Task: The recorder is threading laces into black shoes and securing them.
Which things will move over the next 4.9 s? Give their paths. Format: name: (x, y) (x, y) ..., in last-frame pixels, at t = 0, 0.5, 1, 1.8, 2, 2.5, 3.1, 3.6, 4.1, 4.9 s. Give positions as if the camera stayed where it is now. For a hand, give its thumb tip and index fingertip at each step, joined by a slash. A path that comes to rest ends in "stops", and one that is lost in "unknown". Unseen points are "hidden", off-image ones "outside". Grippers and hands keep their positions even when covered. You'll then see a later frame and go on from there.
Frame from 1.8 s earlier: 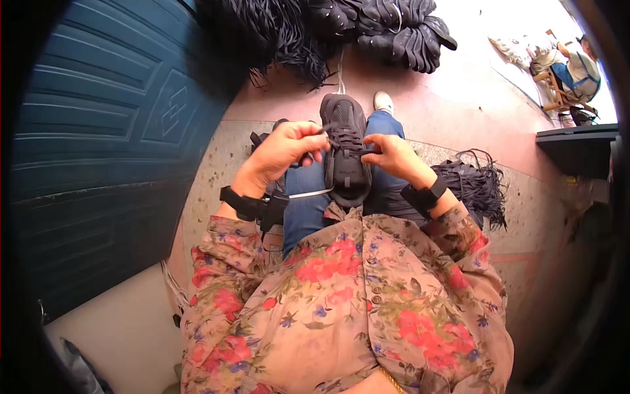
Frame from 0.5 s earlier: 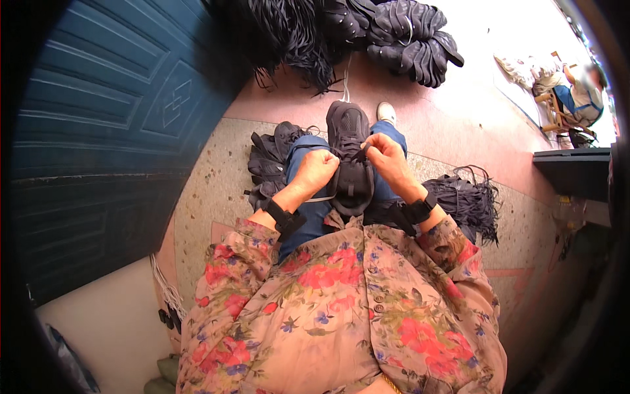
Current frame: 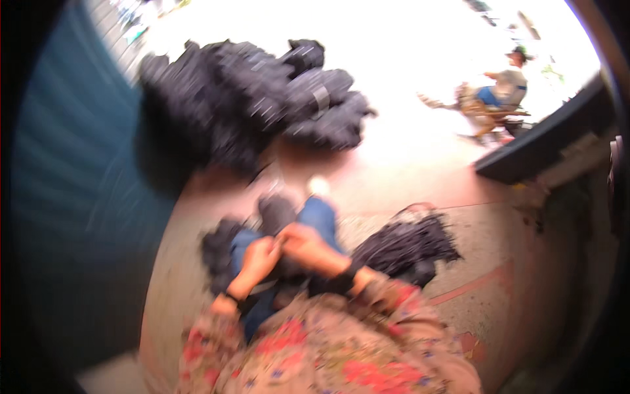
black shoelace: (280, 241) (258, 256) (271, 248) (295, 252) (325, 238) (281, 250) (281, 246) (281, 244) (281, 245) (296, 244)
left hand: (279, 247)/(274, 249) (275, 250)/(271, 252) (269, 252)/(266, 262) (214, 236)/(218, 239) (145, 211)/(150, 213) (186, 247)/(191, 249) (259, 257)/(261, 255) (260, 255)/(259, 254) (267, 253)/(264, 253) (297, 232)/(296, 221)
right hand: (285, 243)/(280, 239) (265, 250)/(258, 248) (277, 262)/(280, 256) (349, 241)/(337, 243) (448, 214)/(445, 216) (377, 228)/(371, 228) (305, 250)/(303, 246) (307, 247)/(306, 245) (302, 246)/(306, 246) (302, 253)/(300, 245)

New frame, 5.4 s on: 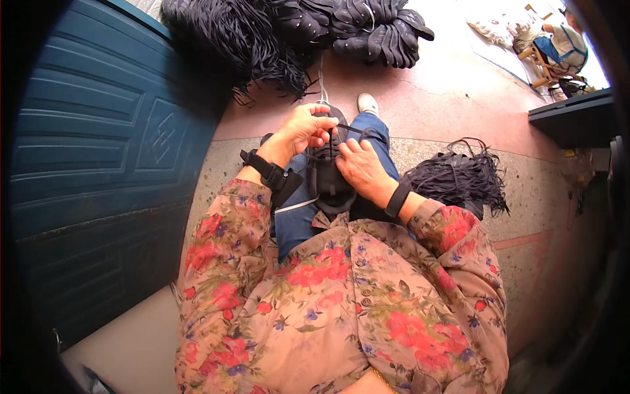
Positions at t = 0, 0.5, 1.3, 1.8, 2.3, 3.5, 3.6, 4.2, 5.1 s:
black laced shoe upper: (331, 161) (327, 162) (324, 151) (325, 158) (314, 174) (327, 158) stops
black shoelace: (332, 140) (378, 161) (319, 155) (334, 146) (373, 130) (327, 165) (327, 165) (330, 162) (333, 159)
left hand: (335, 121)/(330, 111) (329, 135)/(332, 125) (307, 166)/(305, 165) (302, 159)/(302, 157) (333, 159)/(339, 157) (301, 175)/(305, 177) (301, 175)/(304, 177) (313, 179)/(310, 178) (321, 156)/(317, 155)

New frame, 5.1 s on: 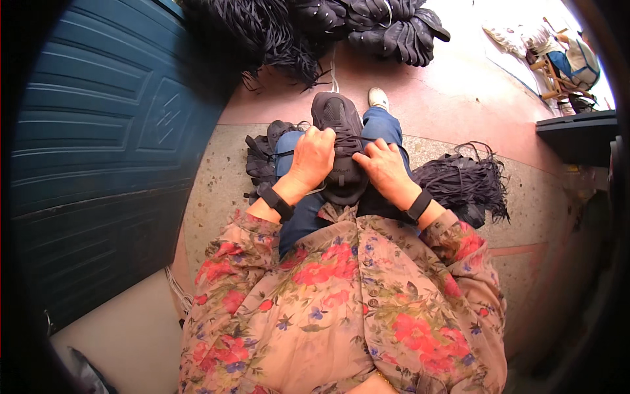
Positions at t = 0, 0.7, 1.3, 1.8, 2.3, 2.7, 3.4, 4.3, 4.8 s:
black shoelace: (345, 149) (354, 154) (331, 157) (329, 153) (352, 142) (346, 149) stops
left hand: (334, 145)/(330, 143) (323, 139)/(318, 138) (305, 165)/(305, 162) (308, 160)/(308, 153) (336, 140)/(335, 132) (271, 93)/(281, 97) (314, 170)/(316, 168) (321, 170)/(318, 169) (315, 171)/(322, 162)
right hand: (368, 165)/(361, 159) (436, 127)/(425, 130) (335, 169)/(334, 167) (333, 167)/(335, 171) (492, 89)/(470, 75) (493, 69)/(493, 79) (371, 160)/(373, 160) (364, 162)/(368, 160) (371, 162)/(370, 154)

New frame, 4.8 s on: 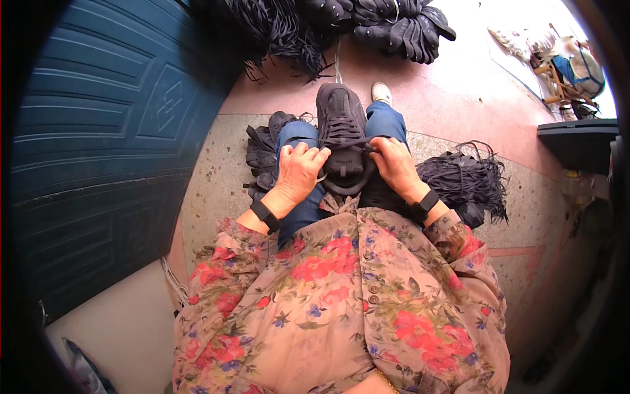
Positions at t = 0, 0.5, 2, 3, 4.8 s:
black shoelace: (345, 144) (345, 131) (347, 148) hidden hidden
bundle of black shoe uppers tied with white string: (263, 152) (263, 152) (268, 156) (259, 90) (303, 70)
left hand: (317, 162)/(325, 153) (342, 127)/(343, 126) (284, 205)/(283, 208) (177, 6)/(162, 17) unknown
right hand: (374, 155)/(373, 147) (352, 133)/(353, 124) (387, 165)/(389, 161) (342, 137)/(345, 131) (326, 190)/(320, 166)

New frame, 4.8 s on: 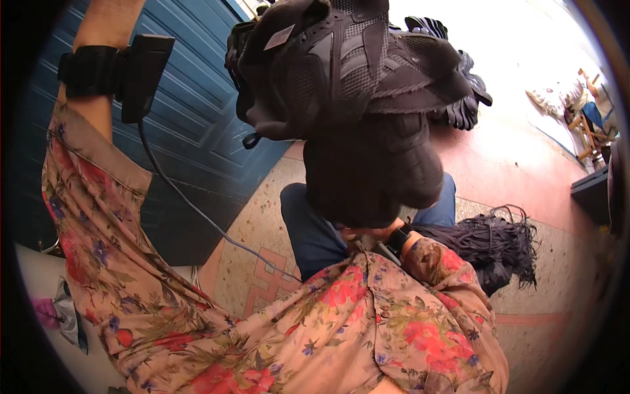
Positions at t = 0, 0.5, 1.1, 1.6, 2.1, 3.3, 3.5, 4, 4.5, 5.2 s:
bundle of black shoe uppers tied with white string: (354, 103) (348, 116) (317, 102) (310, 119) (305, 173) (308, 172) (308, 164) (314, 167) (310, 164) (275, 208)
black unlaced shoe upper: hidden hidden hidden hidden (341, 170) (352, 154) (363, 158) (363, 163) (372, 170) (365, 168)
left hand: outside outside outside (198, 154)/(201, 157) (341, 202)/(329, 174) (336, 183)/(332, 166) (329, 178)/(327, 162) (321, 141)/(316, 149) (343, 156)/(345, 156) (303, 229)/(297, 227)
right hand: (365, 225)/(363, 204) (455, 184)/(434, 177) (460, 99)/(446, 90) (356, 60)/(355, 68) (375, 171)/(373, 169) (368, 172)/(371, 164) (378, 176)/(380, 166) (378, 185)/(381, 176) (381, 188)/(383, 181) (397, 179)/(390, 166)

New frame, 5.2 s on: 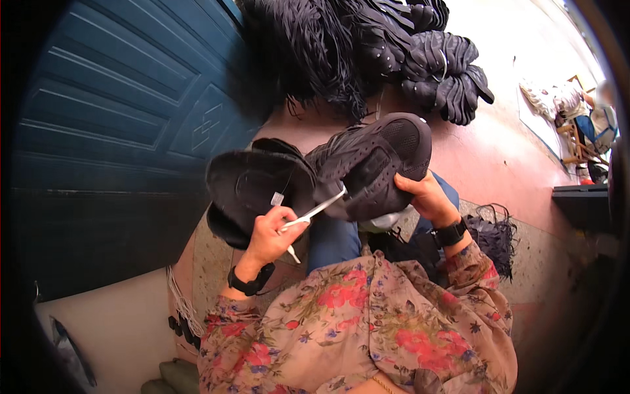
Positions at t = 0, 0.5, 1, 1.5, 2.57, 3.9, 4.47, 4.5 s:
bundle of black shoe uppers tied with white string: (264, 192) (261, 230) (276, 213) (276, 213) (291, 185) (296, 187) stops
black unlaced shoe upper: (374, 167) (390, 204) (399, 188) (390, 178) (393, 187) stops
left hand: (298, 220)/(291, 218) (356, 224)/(342, 208) (373, 197)/(366, 185) (370, 199)/(365, 181) (272, 209)/(277, 206) (379, 209)/(382, 205) (392, 247)/(392, 242) (394, 243)/(394, 239)
right hand: (400, 176)/(392, 160) (408, 206)/(401, 196) (394, 221)/(408, 204) (403, 209)/(409, 205) (401, 217)/(409, 211) (438, 229)/(439, 228) (411, 249)/(410, 247) (407, 247)/(408, 245)

